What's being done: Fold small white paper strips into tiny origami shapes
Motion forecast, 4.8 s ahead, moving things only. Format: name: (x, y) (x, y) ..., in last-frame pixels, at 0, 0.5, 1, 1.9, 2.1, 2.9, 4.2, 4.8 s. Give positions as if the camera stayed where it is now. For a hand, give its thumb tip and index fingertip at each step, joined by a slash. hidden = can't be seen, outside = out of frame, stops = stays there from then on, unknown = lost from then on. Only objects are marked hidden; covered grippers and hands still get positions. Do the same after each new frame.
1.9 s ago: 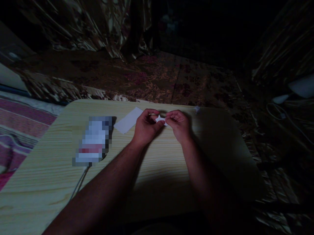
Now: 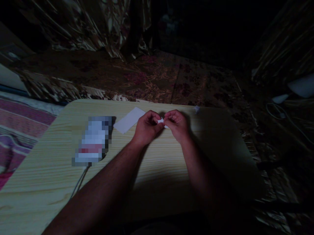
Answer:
small folded white paper origami: (161, 121) (162, 121) (162, 122) (160, 119) (160, 119) (162, 123) (160, 117) (154, 115)
left hand: (166, 125)/(160, 120) (167, 126)/(161, 120) (166, 125)/(161, 120) (161, 120)/(157, 115) (161, 120)/(159, 114) (161, 120)/(158, 117) (161, 120)/(156, 111) (156, 117)/(151, 108)

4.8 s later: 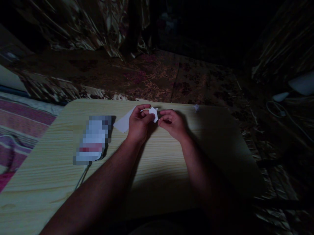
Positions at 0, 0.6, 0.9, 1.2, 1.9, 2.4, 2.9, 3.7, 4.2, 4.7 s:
small folded white paper origami: (154, 114) (159, 117) (158, 115) (159, 116) (161, 120) (161, 123) (161, 123) (161, 121) stops
left hand: (155, 116)/(150, 107) (160, 119)/(156, 112) (159, 118)/(155, 114) (161, 120)/(157, 115) (161, 120)/(161, 116) (160, 120)/(160, 117) (159, 120)/(159, 118) (160, 120)/(158, 117) (161, 120)/(156, 114) (162, 121)/(156, 113)
right hand: (158, 122)/(161, 114) (163, 118)/(165, 111) (163, 119)/(165, 112) (162, 118)/(165, 116) (163, 119)/(163, 117) (163, 120)/(163, 117) (163, 119)/(162, 119) (163, 118)/(165, 115) (163, 119)/(164, 118) (163, 119)/(165, 119)

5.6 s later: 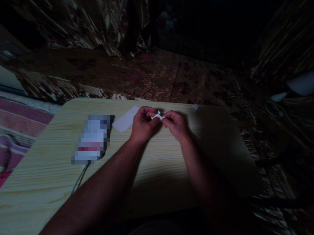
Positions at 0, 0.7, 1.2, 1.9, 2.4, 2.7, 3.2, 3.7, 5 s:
left hand: (161, 119)/(154, 112) (162, 118)/(157, 115) (163, 119)/(159, 116) (164, 121)/(159, 117) (164, 122)/(159, 118) (164, 122)/(159, 117) (165, 121)/(160, 118) (165, 121)/(160, 118) (161, 120)/(157, 117)

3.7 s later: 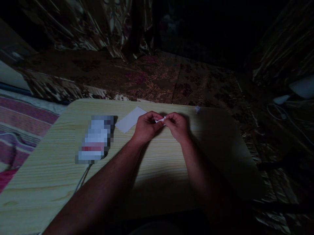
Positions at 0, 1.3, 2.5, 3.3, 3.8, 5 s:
left hand: (167, 123)/(162, 120) (164, 121)/(160, 118) (162, 121)/(158, 113) (164, 122)/(159, 114) (165, 124)/(160, 116) (165, 125)/(161, 116)

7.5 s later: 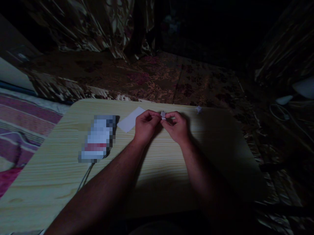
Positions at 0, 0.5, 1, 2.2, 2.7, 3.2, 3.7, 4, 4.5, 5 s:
small folded white paper origami: (163, 116) (164, 117) (164, 117) (158, 122) (160, 118) (179, 110) (205, 107) (207, 108) (204, 109) (205, 110)
left hand: (161, 116)/(160, 117) (162, 117)/(161, 119) (160, 116)/(159, 118) (156, 115)/(155, 114) (157, 114)/(157, 108) (165, 123)/(166, 118) stops
right hand: (164, 121)/(166, 118) (163, 122)/(165, 119) (163, 120)/(167, 120) (159, 125)/(162, 122) (160, 123)/(164, 120) (176, 112)/(183, 109) (207, 108)/(210, 108) (208, 110)/(211, 109) (208, 111)/(210, 110) (209, 114)/(209, 110)

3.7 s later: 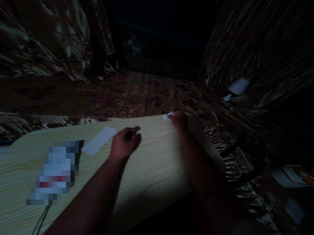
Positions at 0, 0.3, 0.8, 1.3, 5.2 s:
small folded white paper origami: (171, 114) (173, 115) (172, 116) (172, 117) (171, 123)
left hand: (137, 136)/(136, 132) (137, 136)/(136, 132) (137, 136)/(136, 132) (137, 136)/(136, 132) (116, 138)/(105, 138)
right hand: (170, 116)/(173, 115) (173, 116)/(175, 116) (173, 117)/(175, 116) (174, 120)/(174, 117) (139, 164)/(135, 159)

